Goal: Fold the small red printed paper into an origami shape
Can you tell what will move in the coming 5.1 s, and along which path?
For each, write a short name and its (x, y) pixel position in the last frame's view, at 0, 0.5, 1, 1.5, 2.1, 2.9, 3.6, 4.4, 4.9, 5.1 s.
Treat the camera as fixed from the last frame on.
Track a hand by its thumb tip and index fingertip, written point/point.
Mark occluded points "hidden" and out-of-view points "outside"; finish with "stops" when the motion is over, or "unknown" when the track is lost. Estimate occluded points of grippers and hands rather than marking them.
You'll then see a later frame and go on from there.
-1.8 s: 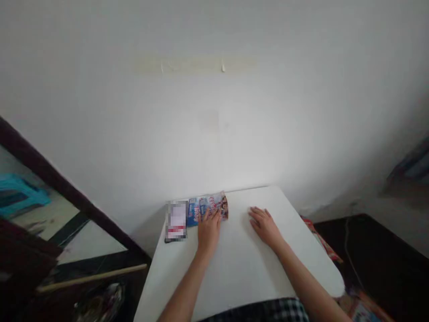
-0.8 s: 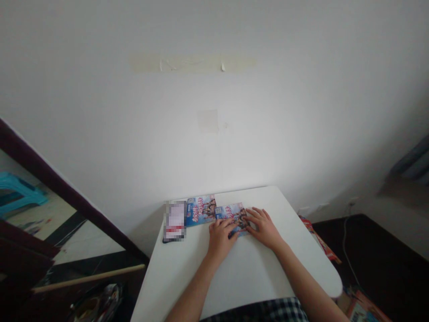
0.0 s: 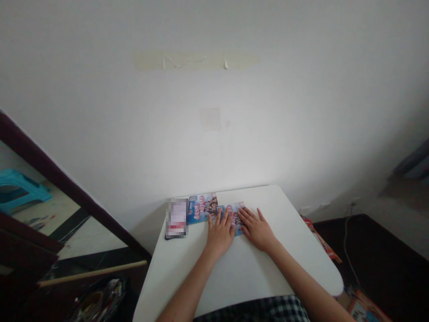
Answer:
left hand: (234, 227)/(234, 213) (232, 225)/(227, 209) (236, 229)/(233, 213) (236, 230)/(229, 213) (230, 241)/(232, 222) (231, 236)/(230, 221) (230, 235)/(231, 226) (223, 223)/(220, 207) (225, 223)/(228, 212) (225, 223)/(230, 212)
right hand: (242, 227)/(237, 213) (248, 220)/(244, 206) (244, 227)/(237, 216) (248, 221)/(244, 210) (246, 233)/(243, 218) (246, 235)/(242, 223) (247, 229)/(243, 223) (251, 223)/(252, 206) stops

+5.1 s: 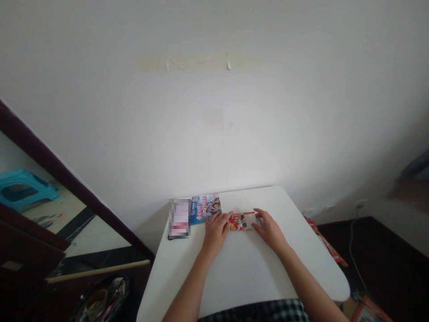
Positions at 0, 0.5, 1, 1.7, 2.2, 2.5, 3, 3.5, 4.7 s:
right hand: (255, 224)/(254, 210) (253, 224)/(249, 219) stops

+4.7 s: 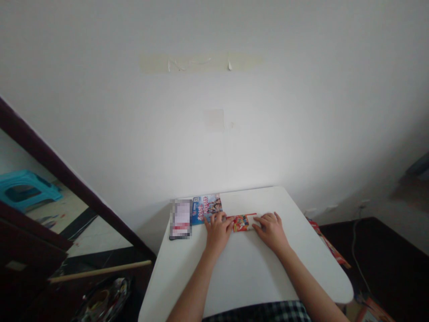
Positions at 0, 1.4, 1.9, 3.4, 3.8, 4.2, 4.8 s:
right hand: (254, 224)/(253, 221) (255, 224)/(254, 221) (255, 224)/(253, 220) (250, 225)/(256, 216) (257, 225)/(256, 217) (261, 226)/(255, 218) (264, 227)/(255, 218)

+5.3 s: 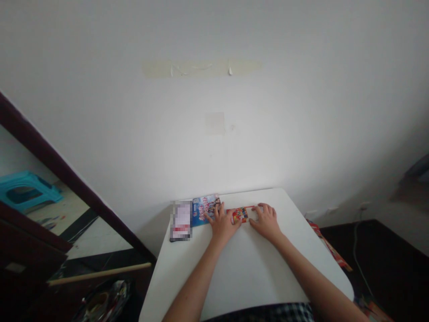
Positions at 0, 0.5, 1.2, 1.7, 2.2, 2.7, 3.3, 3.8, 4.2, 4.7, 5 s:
red and blue printed paper flyer: (243, 215) (242, 215) (242, 214) (240, 216) (243, 219) (245, 225) (240, 223) stops
left hand: (241, 221)/(235, 210) (241, 221)/(233, 209) (228, 224)/(224, 208) (234, 226)/(231, 218) (239, 233)/(236, 222) (241, 233)/(244, 223) (244, 232)/(240, 217) stops
right hand: (252, 219)/(253, 209) (246, 219)/(246, 209) (247, 219)/(246, 210) (249, 218)/(252, 207) (253, 216)/(253, 207) (252, 218)/(249, 213) (253, 217)/(251, 217) (251, 230)/(250, 230) (249, 224)/(248, 225) (245, 215)/(244, 215) (242, 208)/(241, 209)

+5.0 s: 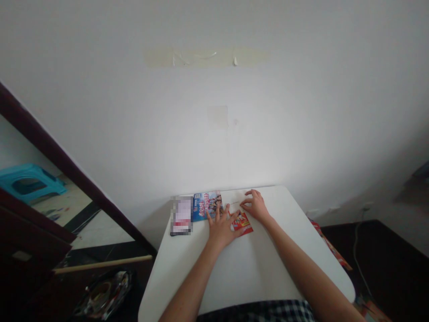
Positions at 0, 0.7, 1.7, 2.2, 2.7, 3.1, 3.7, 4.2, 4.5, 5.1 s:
right hand: (243, 205)/(241, 206) (241, 202)/(239, 201) (247, 218)/(243, 212) (253, 230)/(247, 219) (254, 226)/(252, 225) (250, 221)/(249, 221) (243, 207)/(242, 207) (240, 201)/(239, 201) (241, 204)/(240, 201) (246, 216)/(244, 209)

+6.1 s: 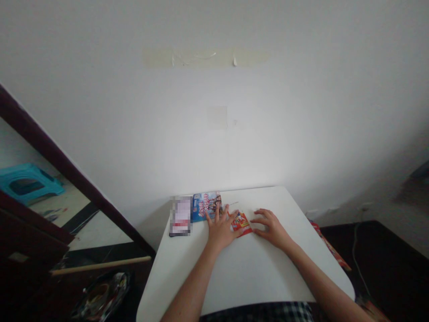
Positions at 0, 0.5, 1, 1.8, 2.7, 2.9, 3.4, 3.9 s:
right hand: (255, 229)/(251, 222) (251, 224)/(249, 223) (244, 211)/(243, 211) (240, 203)/(238, 202) (252, 229)/(247, 220) (253, 231)/(248, 222) (249, 224)/(241, 217) (251, 219)/(242, 214)

